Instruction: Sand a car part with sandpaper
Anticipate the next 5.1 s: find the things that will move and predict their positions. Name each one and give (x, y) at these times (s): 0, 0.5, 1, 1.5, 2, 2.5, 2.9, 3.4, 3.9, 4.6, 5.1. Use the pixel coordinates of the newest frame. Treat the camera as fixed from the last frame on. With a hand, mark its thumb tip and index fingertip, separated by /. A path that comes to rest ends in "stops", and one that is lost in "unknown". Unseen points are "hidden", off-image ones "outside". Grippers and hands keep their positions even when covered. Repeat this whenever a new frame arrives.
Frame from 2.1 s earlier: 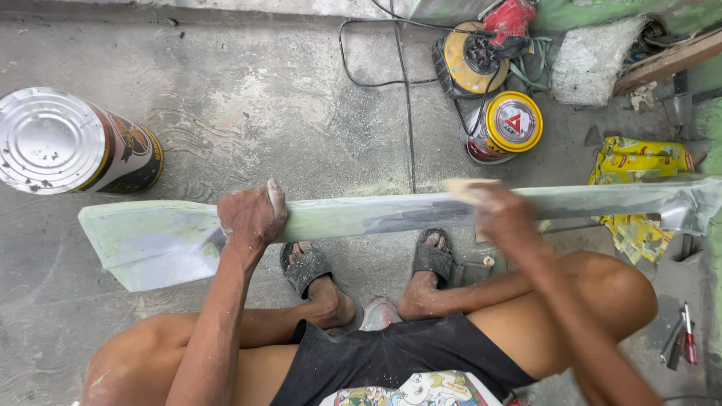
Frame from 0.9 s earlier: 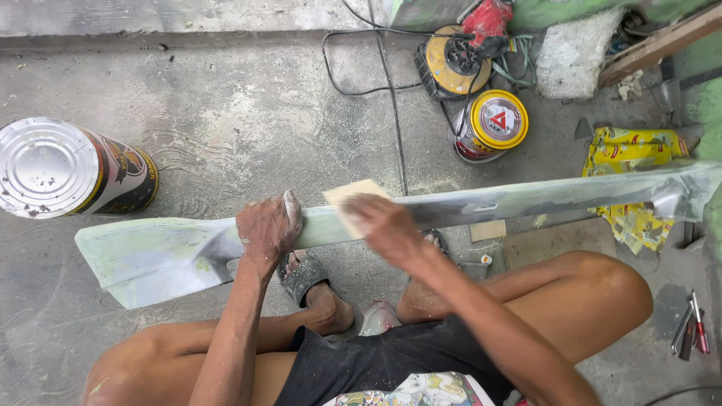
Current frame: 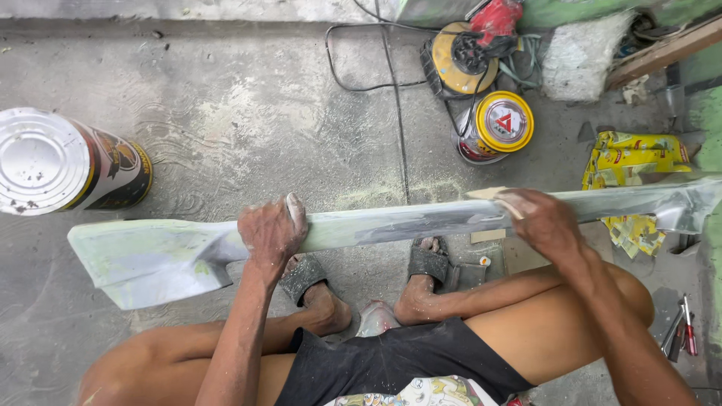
long pale green and grey car spoiler: (389, 223) (391, 220) (395, 220) (387, 222) (395, 221) (405, 222) (389, 222) (407, 219) (401, 222) (411, 216) (409, 219)
beige sandpaper sheet: (492, 196) (379, 202) (334, 212) (437, 197) (529, 191) (502, 191) (397, 207) (508, 193) (562, 189) (535, 196) (561, 188)
left hand: (293, 199)/(288, 223) (284, 196)/(282, 222) (286, 198)/(285, 221) (289, 197)/(287, 221) (278, 197)/(275, 225) (324, 205)/(313, 223) (327, 196)/(314, 223) (359, 198)/(343, 220) (431, 209)/(415, 213) (437, 194)/(416, 217) (433, 204)/(414, 216)
right hand: (513, 216)/(503, 200) (396, 213)/(381, 209) (319, 229)/(308, 224) (451, 214)/(441, 205) (535, 215)/(529, 197) (512, 218)/(503, 203) (395, 233)/(377, 219) (506, 216)/(496, 205) (550, 212)/(547, 198) (517, 218)/(513, 208) (551, 210)/(545, 199)

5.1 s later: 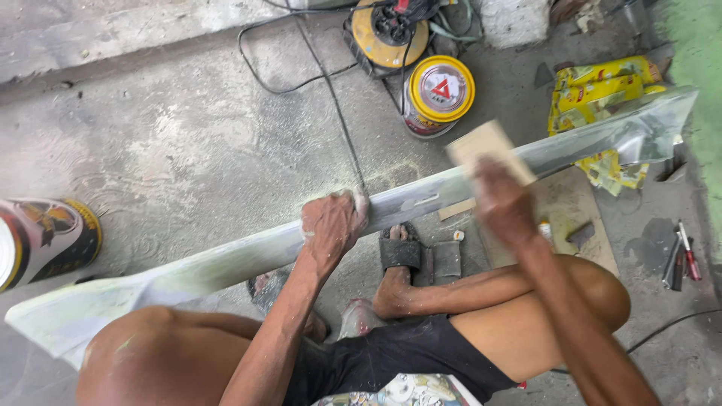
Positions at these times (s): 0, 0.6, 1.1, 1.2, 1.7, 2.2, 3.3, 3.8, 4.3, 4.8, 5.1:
beige sandpaper sheet: (489, 156) (475, 158) (488, 147) (491, 147) (464, 163) (469, 171) (504, 157) (468, 173) (526, 143) (568, 132) (566, 128)
left hand: (363, 201)/(351, 216) (359, 199)/(345, 219) (359, 201)/(344, 216) (361, 200)/(345, 215) (358, 198)/(344, 216) (359, 200)/(344, 218) (357, 195)/(345, 216) (359, 197)/(344, 215) (356, 199)/(342, 219) (489, 205)/(508, 188) (416, 192)/(397, 160)
right hand: (484, 181)/(475, 171) (459, 192)/(452, 183) (492, 175)/(476, 163) (493, 174)/(481, 166) (459, 197)/(444, 182) (450, 203)/(439, 189) (495, 188)/(480, 177) (451, 206)/(439, 192) (519, 167)/(508, 155) (552, 168)/(550, 142) (546, 171)/(549, 138)

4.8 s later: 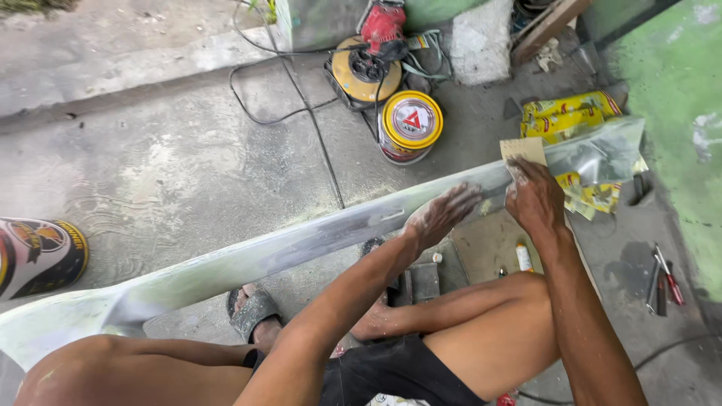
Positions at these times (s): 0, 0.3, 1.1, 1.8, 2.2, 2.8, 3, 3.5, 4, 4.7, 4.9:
long pale green and grey car spoiler: (322, 237) (315, 238) (317, 237) (266, 257) (312, 241) (297, 242) (292, 254) (282, 249) (293, 251) (264, 267) (265, 266)
beige sandpaper sheet: (523, 156) (522, 151) (479, 172) (320, 228) (177, 276) (167, 292) (163, 297) (162, 289) (179, 276) (121, 370) (120, 368)
left hand: (456, 225)/(473, 208) (383, 212)/(366, 183) (283, 244)/(267, 214) (86, 301)/(76, 299) (85, 297)/(81, 287) (75, 297)/(86, 283) (62, 304)/(77, 290) (89, 309)/(63, 285) (191, 337)/(144, 329) (86, 391)/(109, 382) (58, 382)/(96, 349)
right hand: (513, 189)/(509, 165) (508, 192)/(507, 161) (492, 208)/(465, 169) (349, 254)/(311, 235) (200, 289)/(153, 289) (174, 307)/(152, 307) (187, 305)/(162, 306) (176, 298)/(148, 302) (204, 283)/(161, 277) (156, 362)/(110, 379) (169, 359)/(100, 375)

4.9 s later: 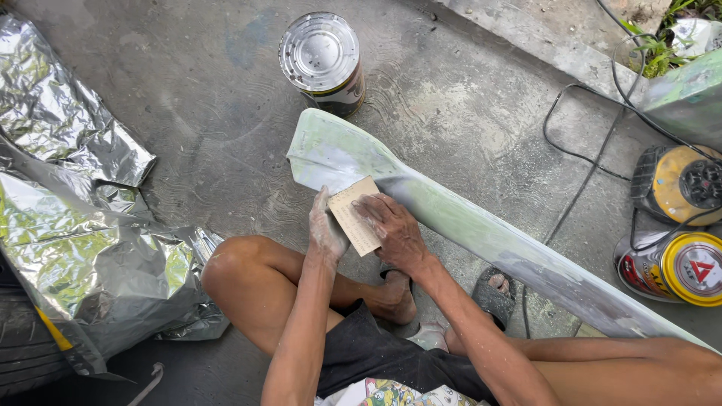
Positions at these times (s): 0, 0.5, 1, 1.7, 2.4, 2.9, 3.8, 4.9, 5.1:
long pale green and grey car spoiler: (532, 265) (525, 257) (521, 256) (515, 255) (507, 249) (510, 253) (506, 248) stops
beige sandpaper sheet: (360, 214) (360, 206) (358, 220) (356, 231) (355, 205) (364, 224) (382, 238) (367, 247) (370, 249)
left hand: (326, 183)/(346, 183) (336, 185)/(354, 185) (346, 177)/(364, 182) (339, 171)/(355, 179) (339, 188)/(355, 196) (343, 178)/(359, 185) (377, 253)/(373, 230) (361, 220)/(366, 221) (367, 219)/(367, 225)
right hand: (381, 239)/(354, 207) (364, 210)/(356, 204) (361, 220)/(357, 215) (360, 237)/(356, 231) (358, 212)/(353, 202) (371, 232)/(365, 225) (387, 271)/(386, 261) (373, 285)/(360, 235) (393, 240)/(377, 231)

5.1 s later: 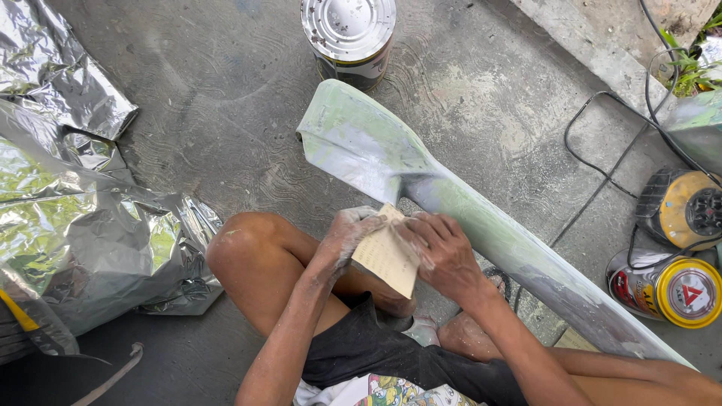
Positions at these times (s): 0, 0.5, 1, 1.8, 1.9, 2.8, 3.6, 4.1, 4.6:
beige sandpaper sheet: (388, 250) (384, 223) (378, 223) (377, 215) (370, 210) (373, 214) (376, 219) (379, 229) (373, 202)
left hand: (387, 217)/(385, 222) (367, 186)/(375, 192) (361, 196)/(370, 199) (362, 191)/(373, 194) (363, 191)/(373, 194) (365, 184)/(376, 186) (359, 199)/(374, 189) (368, 187)/(379, 194) (379, 186)/(383, 198)
right hand: (415, 244)/(399, 233) (396, 209)/(385, 197) (398, 206)/(389, 197) (393, 201)/(387, 190) (389, 199)/(384, 187) (394, 212)/(386, 192) (402, 213)/(386, 195) (401, 231)/(386, 210) (395, 202)/(381, 184)

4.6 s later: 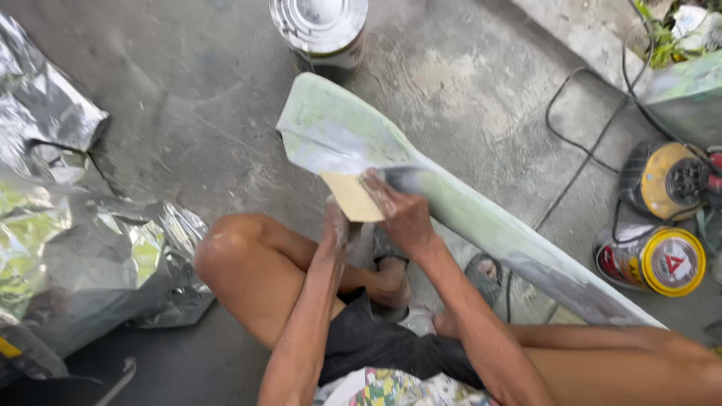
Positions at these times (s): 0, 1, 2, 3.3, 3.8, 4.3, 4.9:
beige sandpaper sheet: (355, 196) (364, 216) (364, 224) (368, 198) (363, 201) (372, 197) (475, 150)
left hand: (361, 180)/(367, 192) (353, 186)/(363, 191) (359, 181)/(368, 191) (362, 176)/(375, 185) (353, 184)/(365, 187) (353, 178)/(364, 180) (376, 187)/(365, 188)
right hand: (377, 195)/(362, 177) (385, 215)/(370, 191) (388, 220)/(376, 203) (386, 193)/(375, 179) (392, 183)/(383, 174) (392, 178)/(391, 172) (473, 185)/(474, 175)

